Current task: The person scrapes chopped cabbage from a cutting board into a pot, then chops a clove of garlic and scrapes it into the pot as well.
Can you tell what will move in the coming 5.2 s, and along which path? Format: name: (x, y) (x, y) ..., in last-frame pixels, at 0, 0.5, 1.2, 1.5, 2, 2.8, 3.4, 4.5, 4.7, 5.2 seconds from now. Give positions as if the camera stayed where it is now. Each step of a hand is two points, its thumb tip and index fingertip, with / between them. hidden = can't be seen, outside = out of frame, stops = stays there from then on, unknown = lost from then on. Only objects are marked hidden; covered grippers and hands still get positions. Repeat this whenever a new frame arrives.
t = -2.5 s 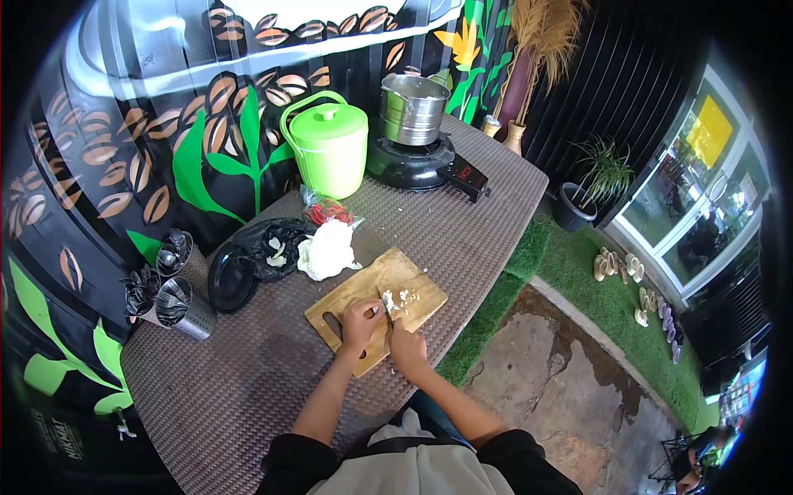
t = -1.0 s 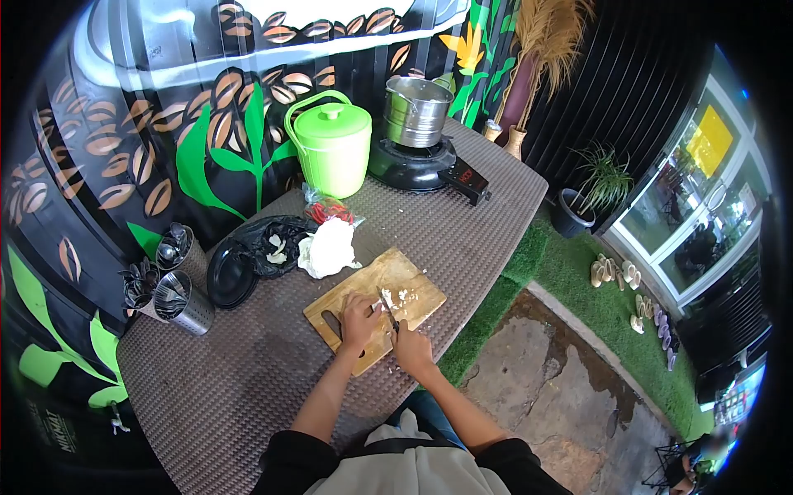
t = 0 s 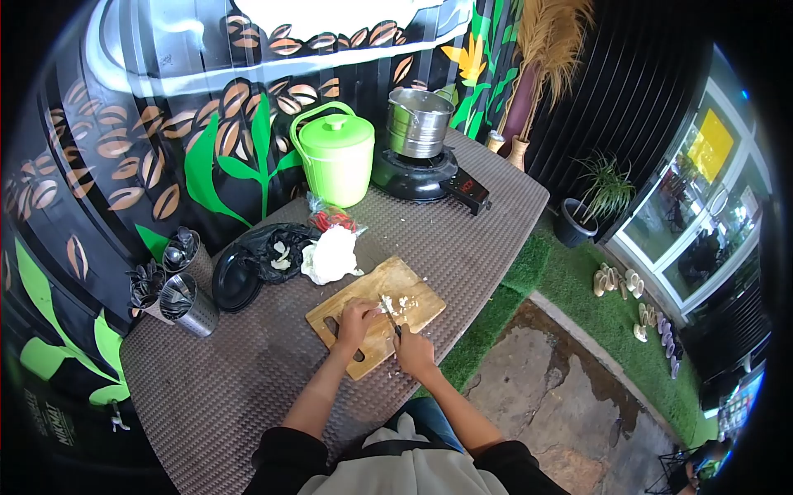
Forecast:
right hand: (395, 336)/(406, 335) (393, 335)/(403, 333) (385, 328)/(398, 323) (386, 336)/(398, 330) (386, 334)/(398, 332) (388, 325)/(397, 322) (391, 326)/(396, 322) (385, 337)/(394, 333) stops

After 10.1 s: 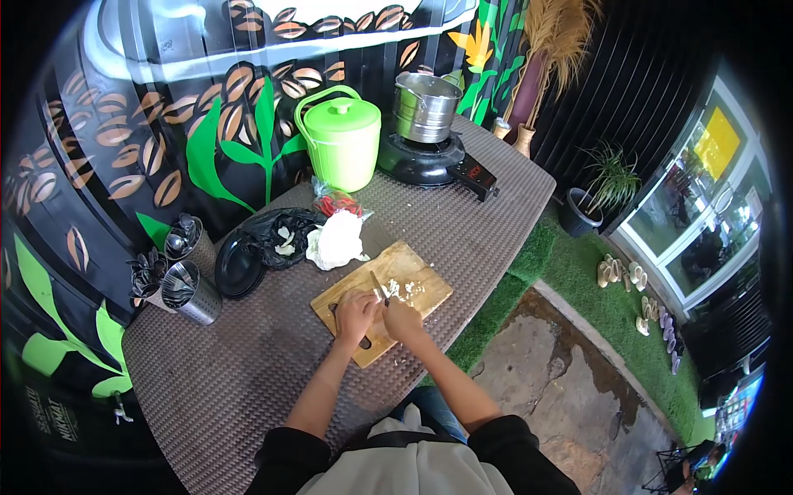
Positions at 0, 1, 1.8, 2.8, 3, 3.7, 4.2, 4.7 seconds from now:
black-handled kitchen knife: (382, 295) (380, 294) (380, 309) (414, 310) (428, 298) (414, 318) stops
left hand: (374, 301)/(374, 298) (374, 300)/(373, 296) (369, 301)/(370, 299) (367, 300)/(371, 289) (373, 295)/(392, 274) (374, 303)/(392, 292) (380, 308)/(387, 291) (397, 309)/(392, 294)
right hand: (386, 312)/(396, 307) (384, 312)/(392, 305) (383, 335)/(392, 326) (418, 326)/(427, 326) (431, 321)/(438, 319) (422, 336)/(428, 334) stops

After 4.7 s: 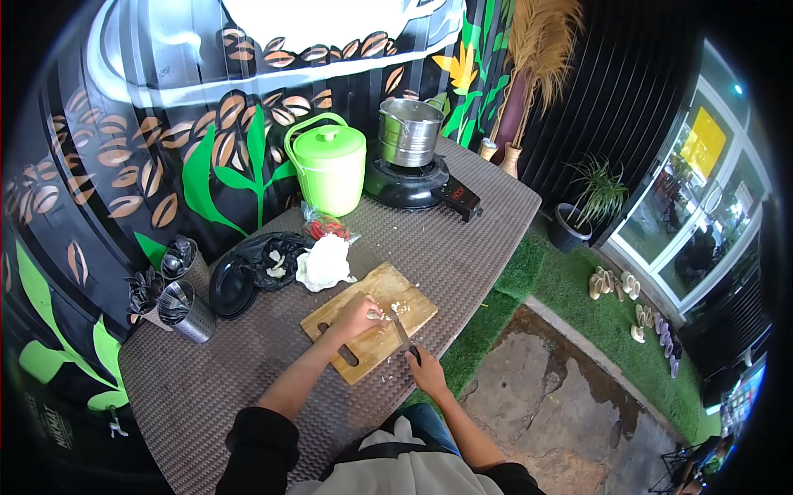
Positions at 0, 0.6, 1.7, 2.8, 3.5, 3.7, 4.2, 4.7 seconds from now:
black-handled kitchen knife: (401, 332) (400, 335) (390, 334) (394, 329) (392, 327) (390, 328) (388, 316) (385, 314)
right hand: (408, 354)/(414, 351) (408, 359)/(411, 366) (395, 350)/(402, 348) (399, 347)/(407, 342) (396, 345)/(404, 345) (393, 346)/(402, 345) (389, 325)/(399, 324) (385, 325)/(395, 326)

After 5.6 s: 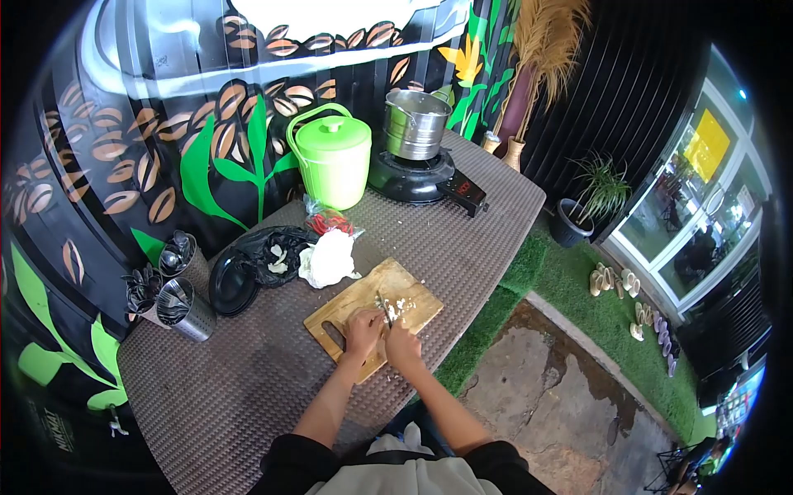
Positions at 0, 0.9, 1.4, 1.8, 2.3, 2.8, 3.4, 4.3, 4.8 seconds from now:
right hand: (388, 329)/(398, 329) (391, 329)/(400, 332) (392, 323)/(401, 321) (387, 333)/(398, 333) (382, 334)/(394, 333) (383, 348)/(392, 339) (382, 342)/(391, 338) (380, 339)/(393, 335) (391, 339)/(399, 341)

